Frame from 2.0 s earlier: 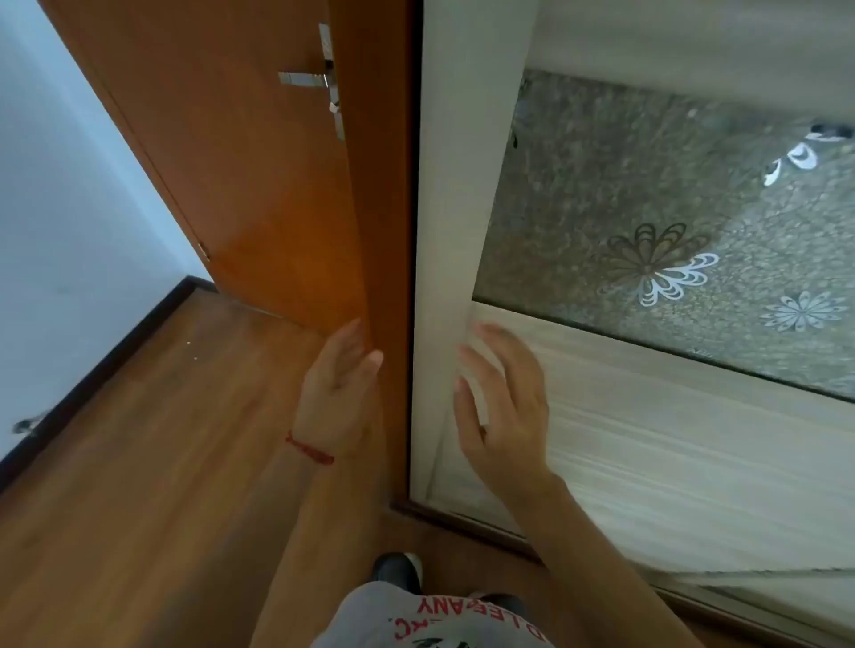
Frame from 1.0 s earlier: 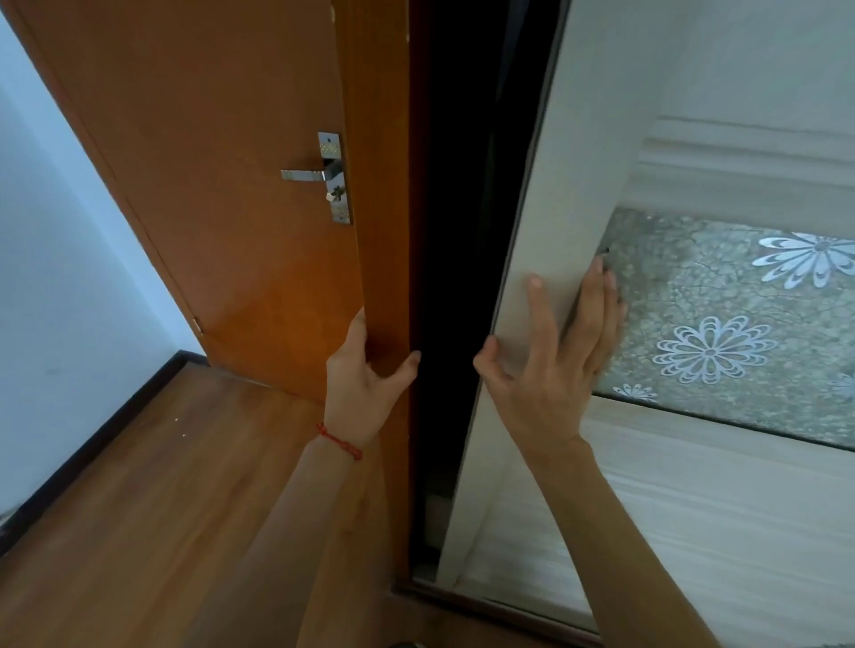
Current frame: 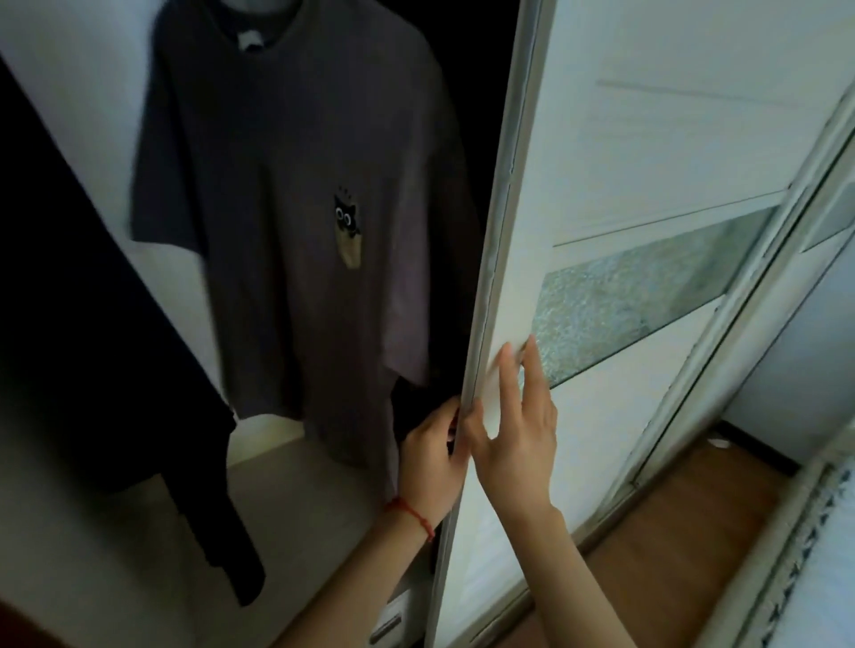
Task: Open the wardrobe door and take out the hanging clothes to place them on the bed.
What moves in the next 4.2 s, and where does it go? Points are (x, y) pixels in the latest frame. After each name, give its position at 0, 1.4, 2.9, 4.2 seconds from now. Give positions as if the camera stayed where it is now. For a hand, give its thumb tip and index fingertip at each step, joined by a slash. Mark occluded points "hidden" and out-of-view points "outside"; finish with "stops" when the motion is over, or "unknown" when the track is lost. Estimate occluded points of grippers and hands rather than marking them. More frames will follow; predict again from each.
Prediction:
white sliding wardrobe door: (641, 301) (745, 251) (736, 247) (736, 247)
black drawstring pants on purple hanger: hidden (491, 242) (479, 206) (467, 241)
navy pants on purple hanger: hidden (593, 207) (546, 214) (560, 247)
left hand: (489, 421)/(472, 393) outside (496, 17)/(469, 14) (508, 77)/(524, 58)
right hand: (473, 395)/(512, 339) (646, 287)/(666, 258) (581, 58)/(582, 55) (623, 122)/(626, 154)

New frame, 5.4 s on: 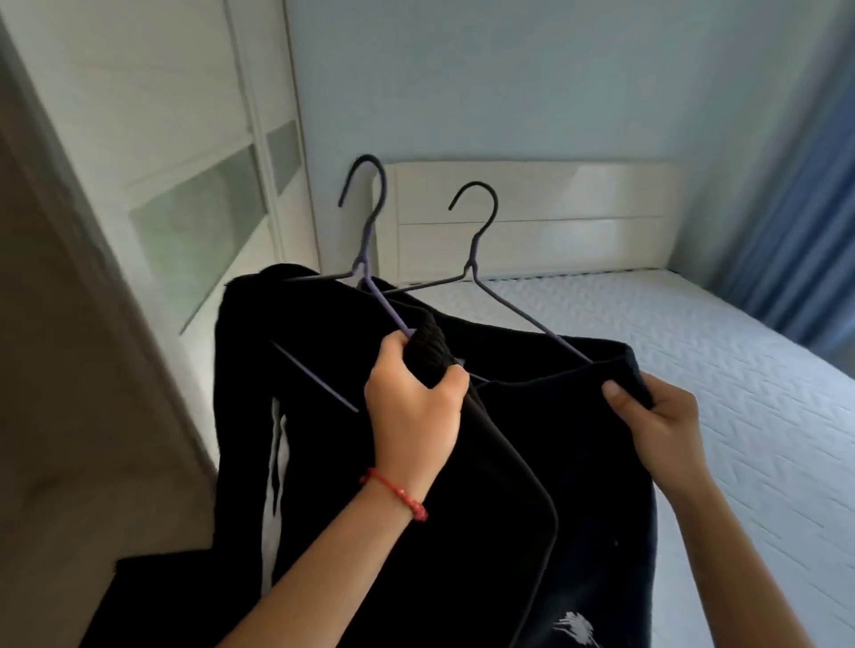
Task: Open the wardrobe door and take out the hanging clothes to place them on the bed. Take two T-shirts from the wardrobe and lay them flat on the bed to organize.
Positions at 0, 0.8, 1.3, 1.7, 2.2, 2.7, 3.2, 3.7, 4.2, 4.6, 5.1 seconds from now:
black drawstring pants on purple hanger: (361, 468) (659, 529) (572, 522) (516, 522) hidden hidden hidden hidden hidden hidden hidden
navy pants on purple hanger: (588, 494) (732, 632) outside (629, 537) stops
left hand: (455, 361)/(442, 345) (704, 453)/(695, 440) (604, 513)/(594, 498) (382, 483)/(377, 474) (82, 631)/(67, 623) outside unknown
right hand: (600, 380)/(601, 403) (805, 554)/(810, 567) (687, 599)/(694, 599) (468, 475)/(471, 463) (207, 527)/(211, 522) outside unknown

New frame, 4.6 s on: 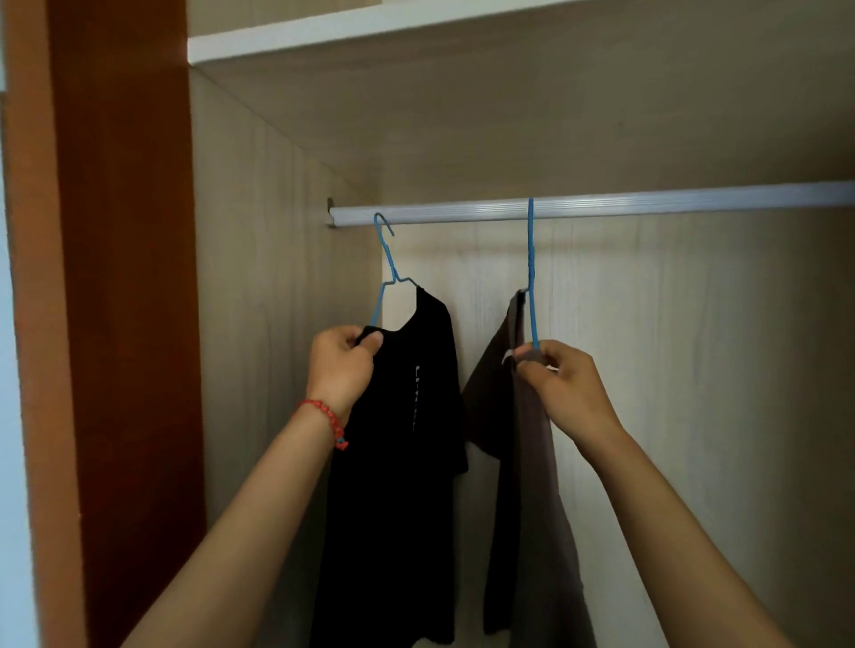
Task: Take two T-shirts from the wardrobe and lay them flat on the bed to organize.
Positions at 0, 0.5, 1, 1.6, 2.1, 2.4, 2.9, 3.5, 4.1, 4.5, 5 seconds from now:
black T-shirt on blue hanger: (394, 481) outside outside hidden hidden hidden hidden hidden hidden hidden hidden
grey cat-print T-shirt on blue hanger: (534, 521) outside outside outside hidden hidden hidden hidden hidden hidden hidden
left hand: (377, 334)/(385, 348) (408, 504)/(415, 522) outside unknown
right hand: (524, 354)/(509, 349) (609, 481)/(595, 471) (637, 646)/(624, 629) outside unknown

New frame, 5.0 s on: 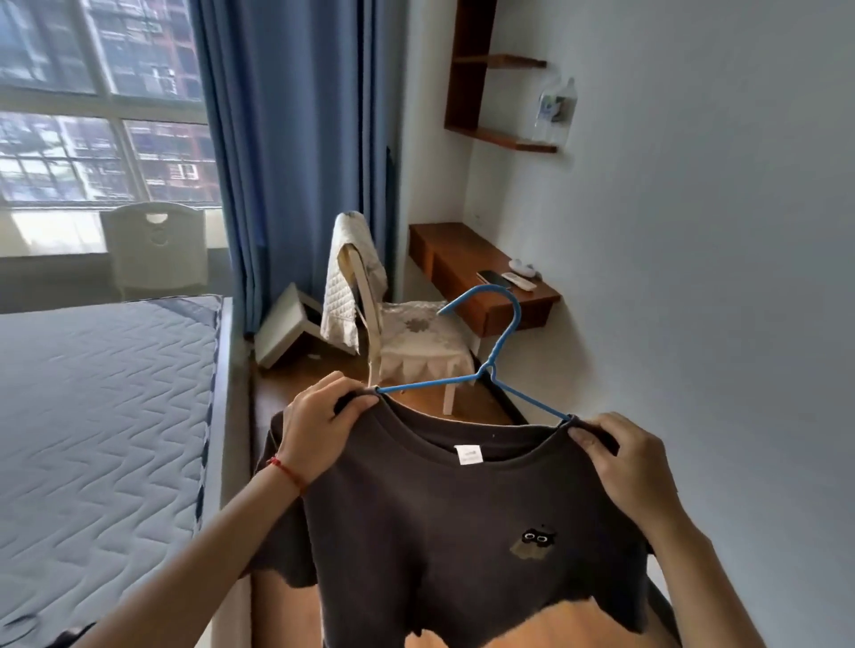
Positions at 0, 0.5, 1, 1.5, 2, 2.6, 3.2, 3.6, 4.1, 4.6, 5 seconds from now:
grey cat-print T-shirt on blue hanger: (448, 554) (355, 374) (298, 300) (265, 246) (191, 225) (109, 221) (95, 280) (107, 323) (122, 347) stops
left hand: (376, 393)/(377, 391) (270, 281)/(272, 283) (213, 251)/(216, 252) (177, 219)/(176, 220) (102, 205)/(99, 209) (5, 188)/outside outside (92, 312)/(93, 327) (118, 342)/(100, 351) stops
right hand: (572, 434)/(572, 429) (411, 276)/(414, 276) (331, 232)/(333, 236) (263, 184)/(263, 188) (170, 164)/(172, 167) (69, 167)/(68, 170) (44, 244)/(43, 249) (105, 290)/(100, 293) (110, 303)/(117, 302) (121, 286)/(127, 277) (106, 322)/(95, 323)

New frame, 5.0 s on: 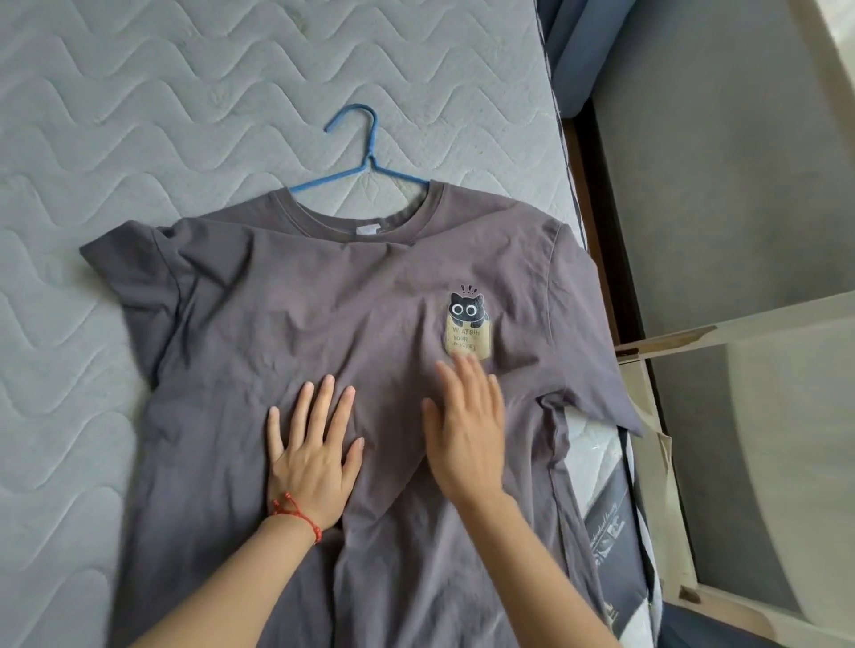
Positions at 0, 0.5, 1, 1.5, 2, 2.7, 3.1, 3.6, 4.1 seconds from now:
grey cat-print T-shirt on blue hanger: (367, 428) (367, 428) (367, 421) (361, 417) (362, 414) (366, 419) (356, 443) (358, 471) (359, 526)
left hand: (355, 437)/(343, 387) (159, 336)/(148, 306) (130, 253)/(116, 230) (49, 227)/(78, 268) (236, 278)/(230, 270) (118, 271)/(126, 311) (36, 366)/(43, 372) (24, 463)/(31, 479) (175, 592)/(174, 599)
right hand: (429, 395)/(439, 359) (391, 411)/(405, 373) (392, 413)/(406, 371) (392, 415)/(406, 372) (392, 415)/(407, 371) (391, 416)/(407, 374) (389, 420)/(407, 377) (410, 484)/(431, 436) (551, 551)/(580, 515)

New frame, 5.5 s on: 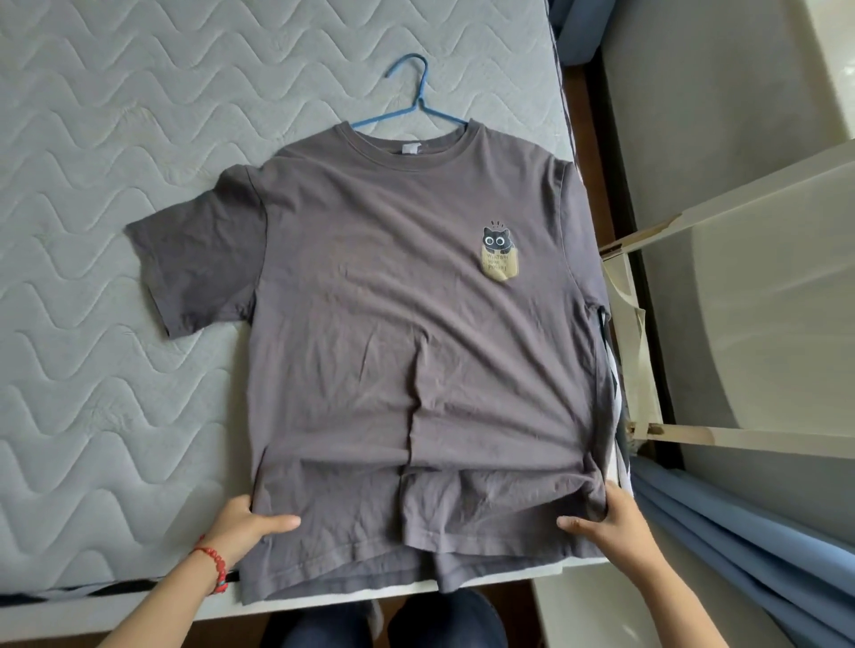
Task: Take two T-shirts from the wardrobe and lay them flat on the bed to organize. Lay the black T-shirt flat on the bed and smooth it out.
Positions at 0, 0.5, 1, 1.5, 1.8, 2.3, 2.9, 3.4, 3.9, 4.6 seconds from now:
grey cat-print T-shirt on blue hanger: (421, 347) (415, 389) (408, 402) (340, 442) (340, 442) (340, 442) (340, 442) hidden hidden hidden
left hand: (307, 529)/(290, 512) (276, 568)/(268, 568) (235, 600)/(228, 600) outside outside outside outside outside outside outside
right hand: (556, 521)/(572, 502) (586, 585)/(591, 595) (630, 643)/outside outside outside outside outside outside outside outside

